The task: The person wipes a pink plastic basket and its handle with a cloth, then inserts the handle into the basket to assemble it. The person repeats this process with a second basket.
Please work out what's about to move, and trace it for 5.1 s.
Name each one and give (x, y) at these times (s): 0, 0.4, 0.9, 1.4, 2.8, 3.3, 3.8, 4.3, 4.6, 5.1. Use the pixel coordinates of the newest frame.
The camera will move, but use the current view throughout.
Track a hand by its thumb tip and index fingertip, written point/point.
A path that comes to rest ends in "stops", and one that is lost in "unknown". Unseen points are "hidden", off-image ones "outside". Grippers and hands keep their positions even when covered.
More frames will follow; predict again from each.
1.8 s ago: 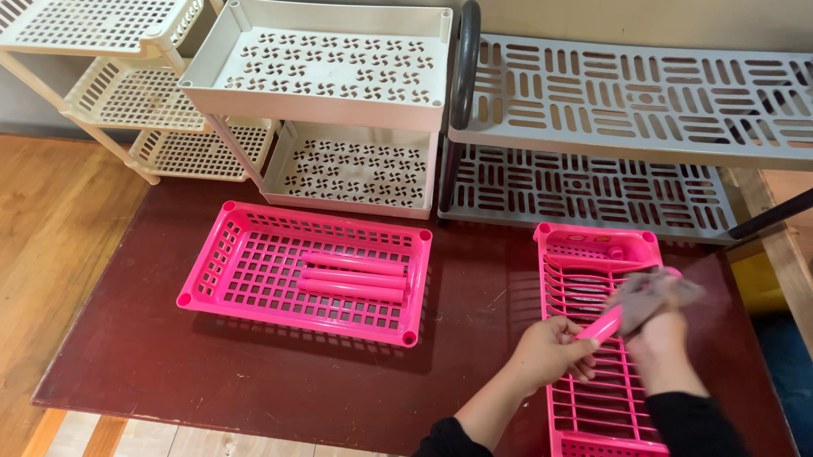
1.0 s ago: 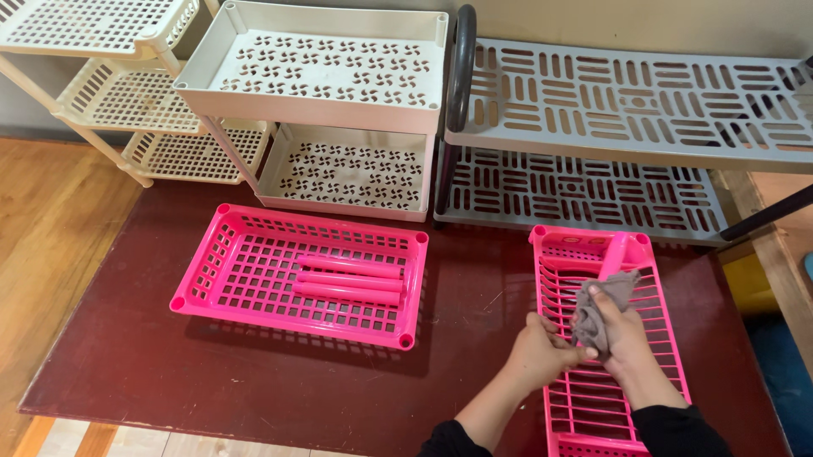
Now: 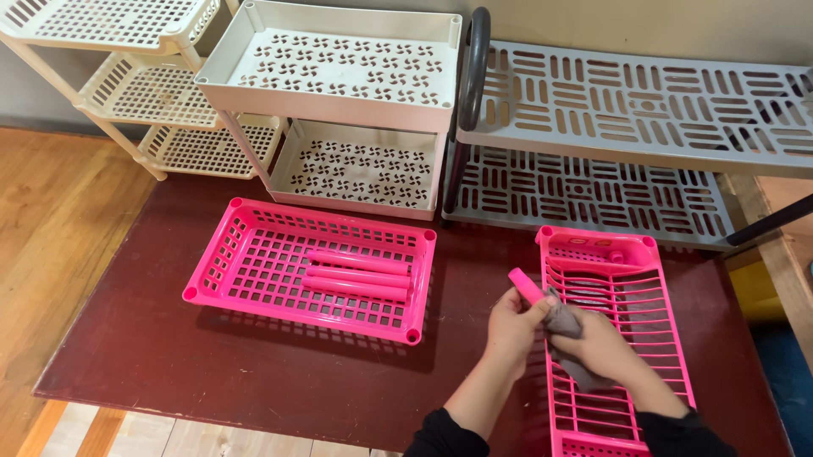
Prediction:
pink plastic tube: (549, 310) (547, 315) (566, 330) (591, 291) (495, 280) (445, 292) (473, 300) (494, 297) (442, 266) (347, 221)
gray cloth: (570, 340) (588, 356) (622, 348) (571, 311) (617, 334) stops
pink perforated basket: (314, 269) (314, 269) (314, 269) (314, 269) (314, 269) (316, 270) (357, 279) (384, 291) (368, 290) (369, 284)
left hand: (549, 299)/(545, 297) (535, 296)/(534, 286) (533, 310)/(523, 301) (549, 317)/(543, 312) (439, 308)/(435, 295) (240, 275)/(202, 256) (259, 283)/(223, 259) (285, 293)/(260, 277) (286, 293)/(251, 271) (269, 284)/(265, 280)
right hand: (551, 340)/(549, 327) (571, 352)/(565, 351) (613, 359)/(597, 345) (594, 302)/(565, 299) (510, 276)/(505, 262) (450, 273)/(445, 276) (479, 284)/(474, 285) (496, 281)/(496, 284) (434, 254)/(437, 255) (345, 216)/(345, 216)

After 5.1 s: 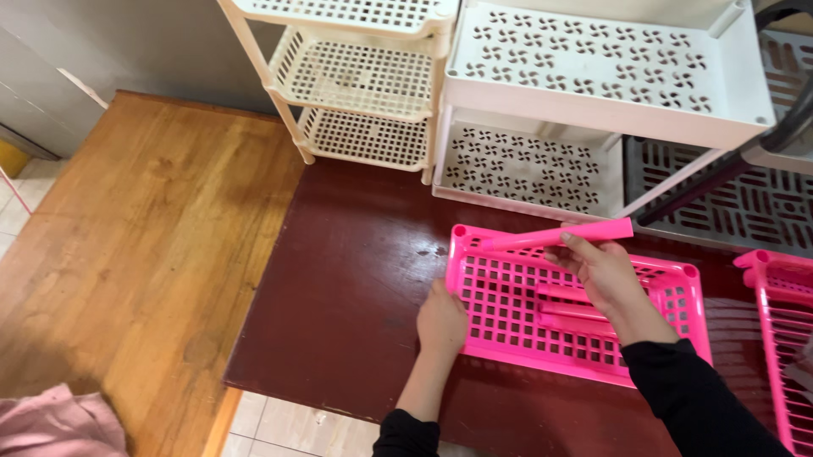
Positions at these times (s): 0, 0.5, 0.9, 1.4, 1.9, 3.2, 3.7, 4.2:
pink plastic tube: (556, 236) (512, 209) (495, 202) (473, 199) stops
pink plastic tube: (578, 294) (578, 294) (578, 294) (578, 294) (578, 294) (588, 314) (609, 324) (726, 279)
pink plastic tube: (583, 311) (583, 311) (583, 311) (583, 311) (583, 311) (583, 311) (583, 311) (625, 359)
pink plastic tube: (586, 326) (586, 326) (586, 326) (586, 326) (586, 326) (586, 326) (586, 326) (626, 373)
left hand: (455, 293)/(445, 286) (457, 289)/(449, 280) (458, 291)/(449, 286) (458, 290)/(449, 285) (456, 290)/(447, 285) (538, 325)/(548, 289) (540, 313)/(550, 300) (635, 361)/(607, 308)
right hand: (569, 234)/(562, 232) (509, 209)/(509, 208) (486, 206)/(499, 200) (462, 208)/(474, 201) (456, 205)/(473, 202) (618, 330)/(615, 309) (647, 328)/(635, 303) (733, 273)/(726, 263)

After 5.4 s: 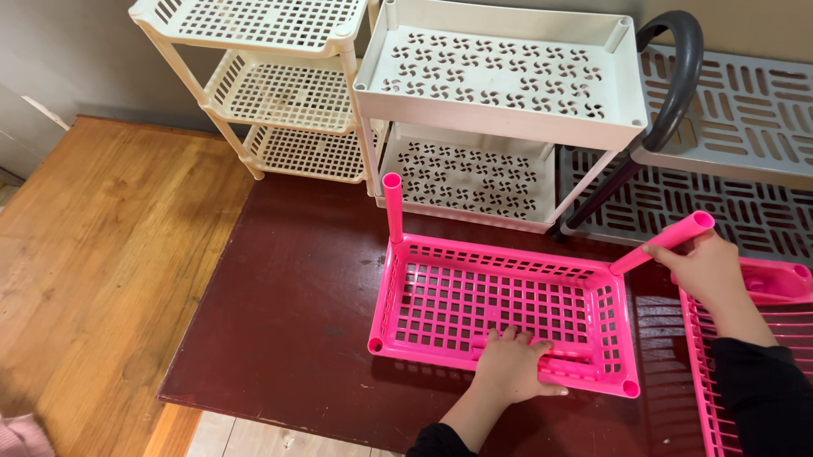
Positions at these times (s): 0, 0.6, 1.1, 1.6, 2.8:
pink plastic tube: (662, 244) (662, 247) (660, 248) (662, 249) (624, 241)
left hand: (564, 400)/(546, 343) (565, 399)/(548, 343) (564, 398)/(547, 342) (564, 399)/(547, 344) (400, 202)/(392, 176)
right hand: (653, 253)/(666, 248) (650, 254)/(657, 245) (647, 253)/(657, 247) (644, 252)/(660, 242) (454, 339)/(457, 314)

